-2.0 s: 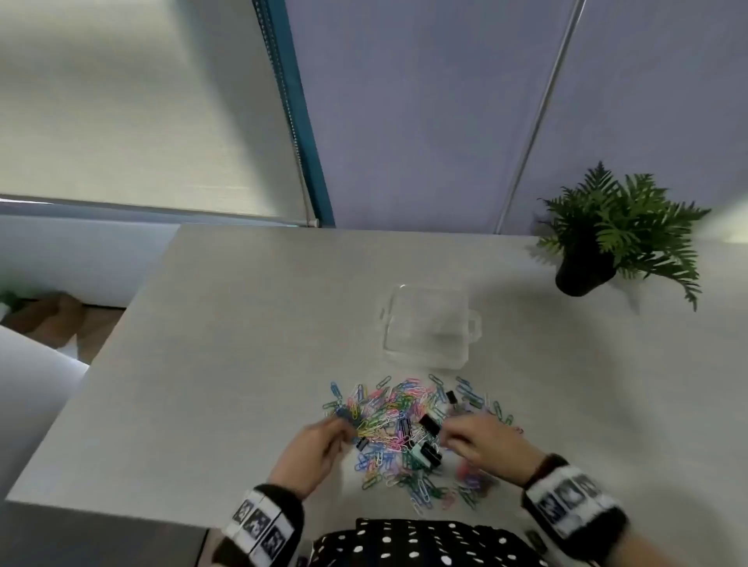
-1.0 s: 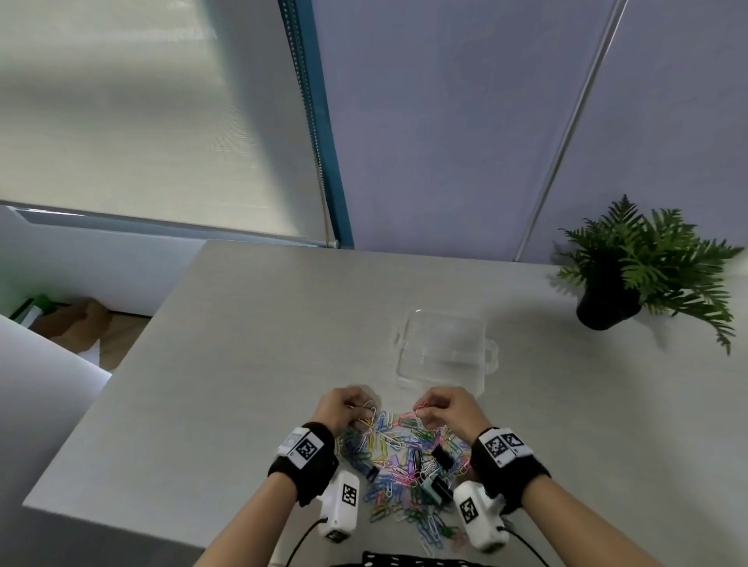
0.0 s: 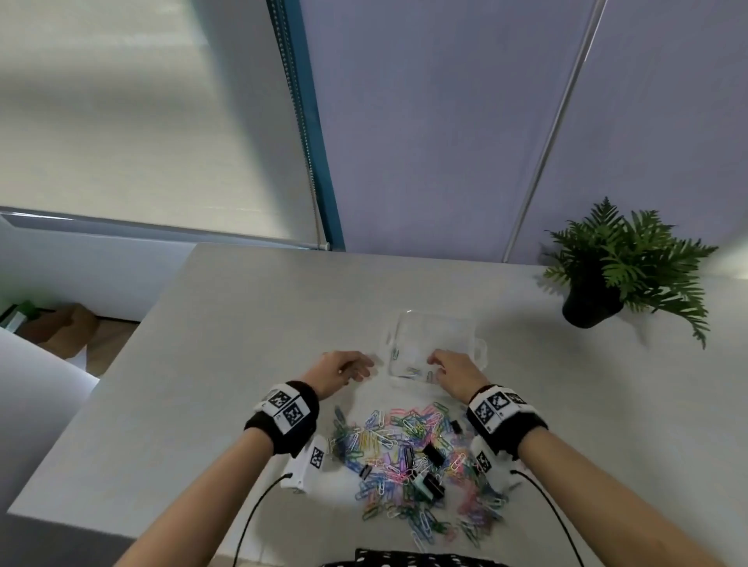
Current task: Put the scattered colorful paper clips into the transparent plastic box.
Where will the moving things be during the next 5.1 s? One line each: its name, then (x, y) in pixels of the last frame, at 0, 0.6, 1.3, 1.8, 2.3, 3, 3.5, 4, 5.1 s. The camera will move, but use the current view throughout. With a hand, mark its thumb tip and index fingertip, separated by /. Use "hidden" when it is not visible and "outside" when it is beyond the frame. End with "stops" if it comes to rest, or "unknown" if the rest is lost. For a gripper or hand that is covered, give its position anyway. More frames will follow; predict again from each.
bunch of colorful paper clips: hidden hidden (378, 395) (398, 362) (397, 361) (397, 361) (397, 361) hidden hidden
bunch of colorful paper clips: hidden hidden (423, 401) (450, 364) (437, 367) (420, 371) (420, 371) hidden hidden
bunch of colorful paper clips: hidden hidden hidden hidden hidden (352, 438) (353, 415) (415, 361) (405, 365)
bunch of colorful paper clips: hidden hidden hidden hidden hidden hidden (388, 426) (440, 421) hidden
left hand: (350, 365)/(369, 363) (352, 429)/(354, 411) (380, 391)/(387, 391) (383, 353)/(395, 341) (325, 417)/(331, 403) (341, 439)/(350, 432) (350, 419)/(351, 412) (407, 355)/(410, 354) (371, 455)/(355, 411)
right hand: (440, 369)/(429, 361) (379, 434)/(372, 411) (420, 399)/(422, 395) (451, 354)/(442, 350) (403, 387)/(390, 382) (383, 431)/(368, 425) (387, 422)/(390, 419) (437, 416)/(433, 411) (398, 430)/(387, 404)

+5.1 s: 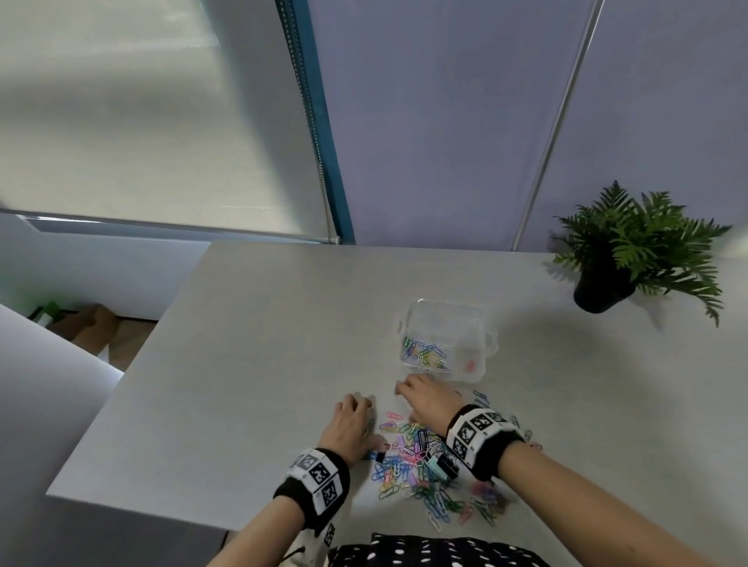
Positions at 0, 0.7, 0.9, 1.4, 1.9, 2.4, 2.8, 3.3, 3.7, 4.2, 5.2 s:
bunch of colorful paper clips: hidden hidden hidden (384, 374) (419, 349) hidden hidden hidden hidden hidden hidden
bunch of colorful paper clips: hidden hidden hidden (435, 388) (465, 357) (432, 353) hidden hidden hidden hidden hidden
bunch of colorful paper clips: hidden hidden hidden hidden hidden hidden hidden (362, 434) (360, 417) (409, 336) hidden
bunch of colorful paper clips: hidden hidden hidden hidden hidden hidden hidden hidden (413, 410) (451, 369) hidden
left hand: (385, 438)/(369, 397) (394, 415)/(399, 411) (390, 418)/(398, 418) (382, 378)/(382, 379) (411, 342)/(419, 350) (376, 352)/(390, 342) (353, 435)/(366, 398) (356, 434)/(357, 422) (360, 421)/(362, 420) (411, 341)/(409, 340) (412, 429)/(414, 400)
right hand: (411, 413)/(400, 389) (410, 412)/(413, 414) (412, 416)/(410, 417) (433, 378)/(433, 378) (468, 343)/(458, 344) (444, 351)/(433, 345) (407, 415)/(394, 398) (408, 428)/(405, 417) (410, 408)/(414, 400) (454, 364)/(456, 359) (438, 414)/(425, 397)

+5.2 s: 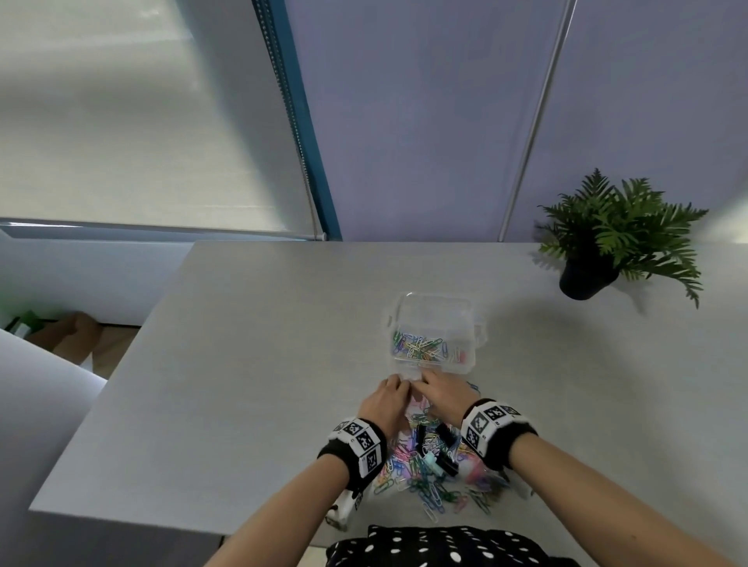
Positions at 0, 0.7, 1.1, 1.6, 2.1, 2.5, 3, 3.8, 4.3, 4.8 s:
bunch of colorful paper clips: hidden (397, 383) (411, 339) hidden hidden hidden hidden hidden hidden hidden
bunch of colorful paper clips: hidden (436, 393) (461, 347) hidden hidden hidden hidden hidden hidden hidden
bunch of colorful paper clips: hidden hidden hidden hidden hidden (415, 399) (409, 377) hidden hidden hidden
bunch of colorful paper clips: hidden hidden hidden hidden hidden (438, 392) (452, 387) (443, 341) hidden hidden
bunch of colorful paper clips: hidden hidden hidden hidden hidden hidden hidden hidden (374, 450) (391, 419)
left hand: (405, 423)/(405, 394) (389, 392)/(393, 393) (404, 338)/(409, 333) (401, 393)/(397, 368) (415, 402)/(417, 394) (406, 400)/(409, 390) (402, 378)/(405, 374) (364, 359)/(387, 355) (379, 484)/(365, 439) (375, 427)/(379, 413)
right hand: (430, 407)/(416, 390) (432, 391)/(436, 384) (460, 337)/(461, 333) (434, 366)/(428, 367) (438, 401)/(433, 389) (437, 396)/(438, 390) (453, 382)/(451, 378) (446, 337)/(441, 335) (397, 476)/(383, 454) (409, 428)/(403, 420)

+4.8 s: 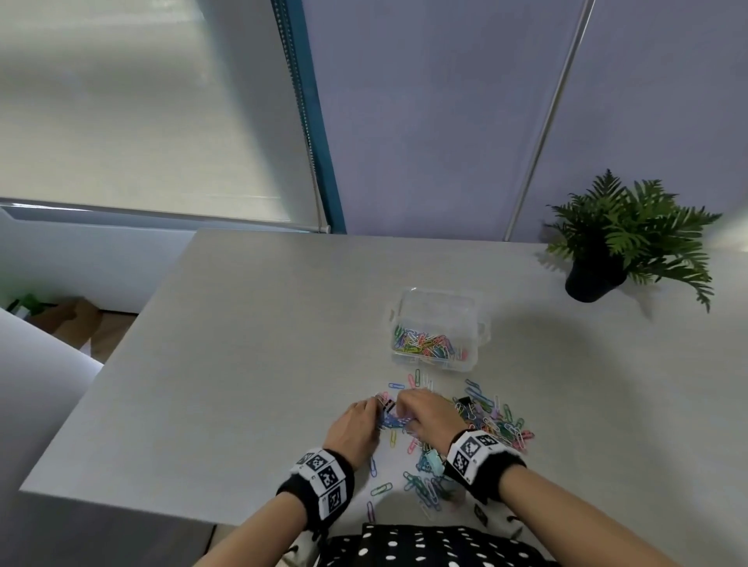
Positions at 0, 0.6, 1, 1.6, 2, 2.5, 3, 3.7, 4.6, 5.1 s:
bunch of colorful paper clips: (390, 414) (379, 405) (398, 340) hidden hidden hidden hidden hidden hidden hidden
bunch of colorful paper clips: hidden (415, 384) (458, 343) hidden hidden hidden hidden hidden hidden hidden
bunch of colorful paper clips: hidden hidden hidden hidden hidden (409, 430) (448, 352) hidden hidden hidden
bunch of colorful paper clips: hidden hidden hidden hidden hidden hidden (427, 439) (423, 435) (412, 326) hidden
left hand: (373, 421)/(378, 408) (376, 410)/(375, 407) (396, 344)/(399, 343) (387, 424)/(399, 416) (374, 512)/(400, 497) (395, 449)/(391, 444) (428, 464)/(430, 437) (422, 453)/(415, 445) (404, 322)/(411, 325) (385, 400)/(381, 391)
right hand: (408, 424)/(402, 415) (412, 394)/(419, 385) (460, 343)/(467, 337) (426, 399)/(417, 398) (420, 480)/(401, 482) (423, 444)/(416, 442) (446, 352)/(448, 347) (443, 372)/(431, 366) (396, 447)/(378, 435) (407, 437)/(396, 423)

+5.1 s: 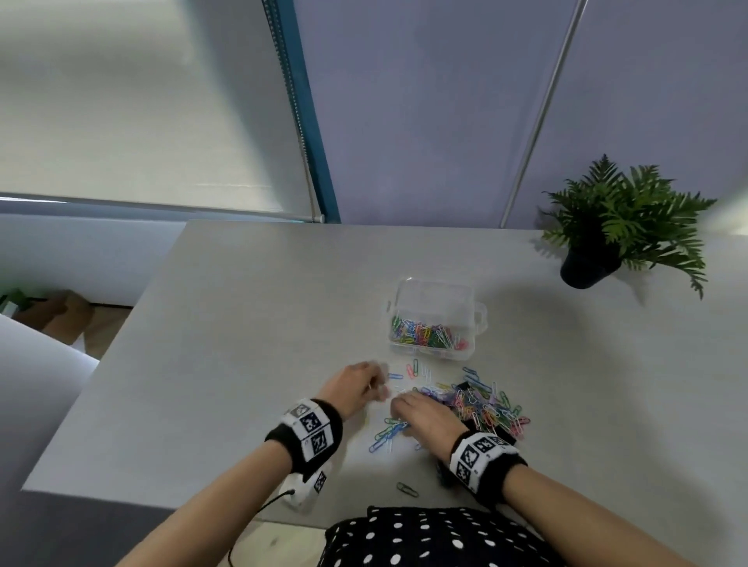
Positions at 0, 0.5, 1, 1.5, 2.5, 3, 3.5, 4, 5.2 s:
bunch of colorful paper clips: hidden (388, 422) (381, 369) (409, 318) hidden hidden hidden hidden hidden
bunch of colorful paper clips: hidden hidden (430, 381) (448, 323) hidden hidden hidden hidden hidden
bunch of colorful paper clips: hidden hidden hidden hidden hidden (407, 422) (383, 381) (407, 324) hidden
bunch of colorful paper clips: hidden hidden hidden hidden hidden (420, 422) (437, 387) (447, 324) hidden
left hand: (385, 392)/(381, 382) (381, 427)/(386, 422) (388, 376)/(384, 374) (409, 320)/(411, 318) (405, 444)/(416, 406) (402, 423)/(402, 418) (387, 383)/(387, 385) (403, 319)/(407, 318) (405, 395)/(401, 384)
right hand: (407, 426)/(396, 413) (407, 413)/(402, 411) (426, 380)/(428, 374) (454, 308)/(447, 311) (420, 431)/(414, 399) (420, 430)/(422, 419) (435, 387)/(434, 382) (450, 318)/(443, 322) (436, 392)/(438, 387)

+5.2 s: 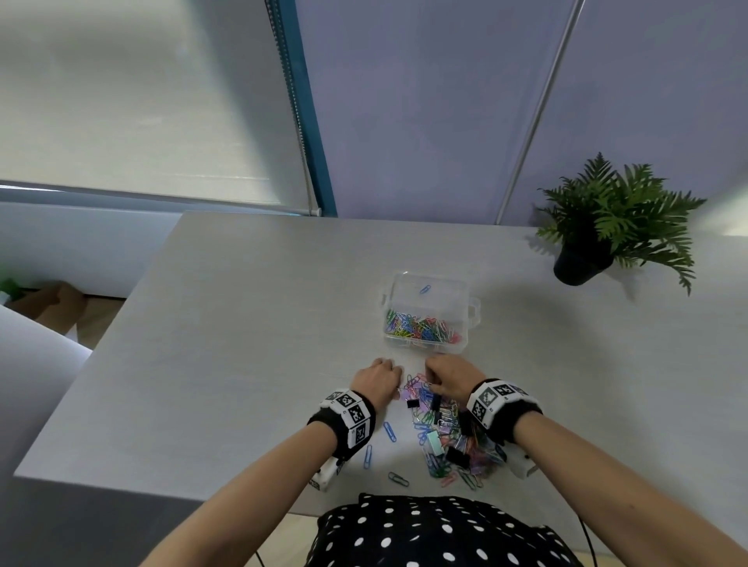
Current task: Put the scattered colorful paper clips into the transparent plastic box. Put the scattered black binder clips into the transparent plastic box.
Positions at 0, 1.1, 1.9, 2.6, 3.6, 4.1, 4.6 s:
pile of colorful paper clips: (453, 435) (453, 435) (453, 435) (459, 410) (448, 419) stops
bunch of colorful paper clips: hidden hidden hidden hidden hidden (394, 379) (399, 315)
bunch of colorful paper clips: hidden hidden hidden hidden hidden (430, 380) (443, 352)
left hand: (398, 387)/(394, 376) (385, 314)/(375, 306) (373, 346)/(367, 335) (397, 460)/(425, 455) (416, 374)/(426, 358) (397, 381)/(396, 377) (400, 318)/(401, 316)
right hand: (428, 384)/(431, 380) (431, 276)/(425, 278) (414, 320)/(418, 319) (461, 481)/(444, 453) (425, 381)/(423, 357) (431, 382)/(433, 379) (442, 345)/(439, 343)

